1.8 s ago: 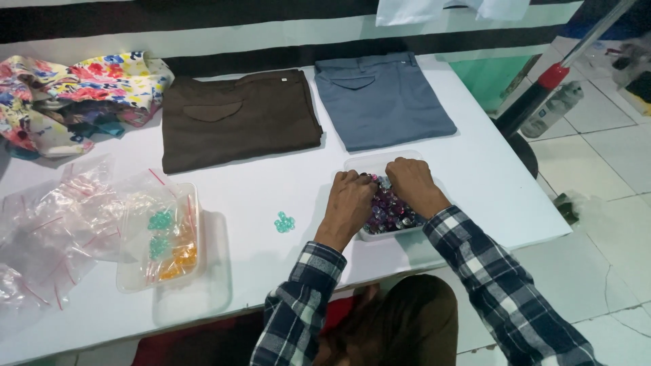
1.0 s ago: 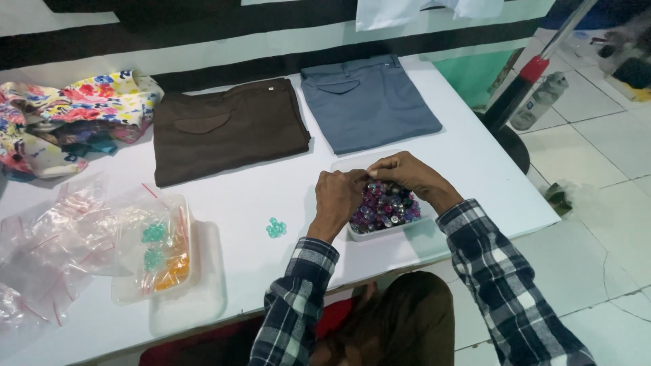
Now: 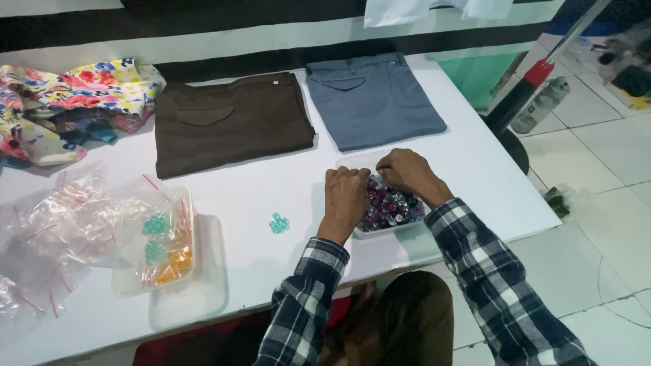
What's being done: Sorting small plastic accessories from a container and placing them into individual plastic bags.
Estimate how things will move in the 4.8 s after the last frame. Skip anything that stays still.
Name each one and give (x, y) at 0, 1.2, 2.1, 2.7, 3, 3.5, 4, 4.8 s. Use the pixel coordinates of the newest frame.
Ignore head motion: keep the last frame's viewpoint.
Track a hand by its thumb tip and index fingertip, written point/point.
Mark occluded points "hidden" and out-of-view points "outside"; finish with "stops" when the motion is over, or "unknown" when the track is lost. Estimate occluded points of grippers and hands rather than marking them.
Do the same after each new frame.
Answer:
left hand: (357, 186)/(367, 179) (370, 185)/(371, 177) (361, 179)/(361, 169) (357, 178)/(358, 170) (356, 176)/(357, 168) (355, 173)/(356, 165) stops
right hand: (383, 171)/(377, 171) (377, 184)/(372, 178) (385, 183)/(381, 177) (384, 183)/(381, 178) (399, 180)/(396, 178) (389, 175)/(384, 174) (372, 182)/(367, 181) (379, 173)/(369, 171)

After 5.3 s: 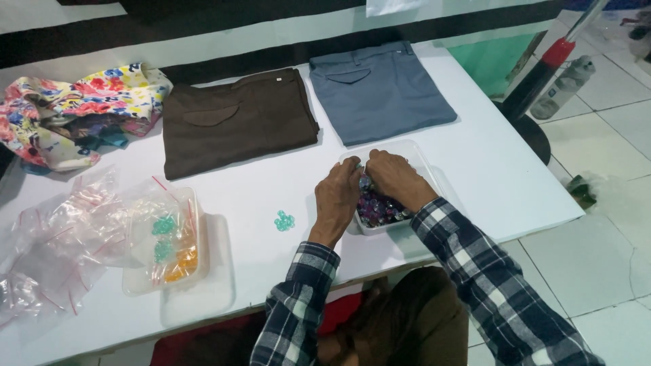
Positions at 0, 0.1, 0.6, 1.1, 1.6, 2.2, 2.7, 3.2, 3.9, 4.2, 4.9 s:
single small teal button: hidden hidden hidden (363, 170) (335, 180) hidden hidden hidden hidden hidden hidden
left hand: (359, 169)/(358, 162) (359, 169)/(357, 162) (358, 170)/(357, 161) (357, 174)/(359, 163) (334, 187)/(332, 172) (283, 243)/(276, 229) (281, 240)/(268, 219) (280, 238)/(274, 218) (274, 245)/(267, 220) (271, 247)/(265, 217) (269, 253)/(262, 227)
right hand: (380, 173)/(380, 172) (373, 173)/(375, 173) (371, 173)/(374, 170) (369, 174)/(366, 167) (349, 186)/(340, 175) (292, 240)/(285, 224) (290, 240)/(288, 213) (284, 238)/(274, 207) (296, 236)/(285, 211) (292, 242)/(284, 215) (288, 241)/(287, 213)

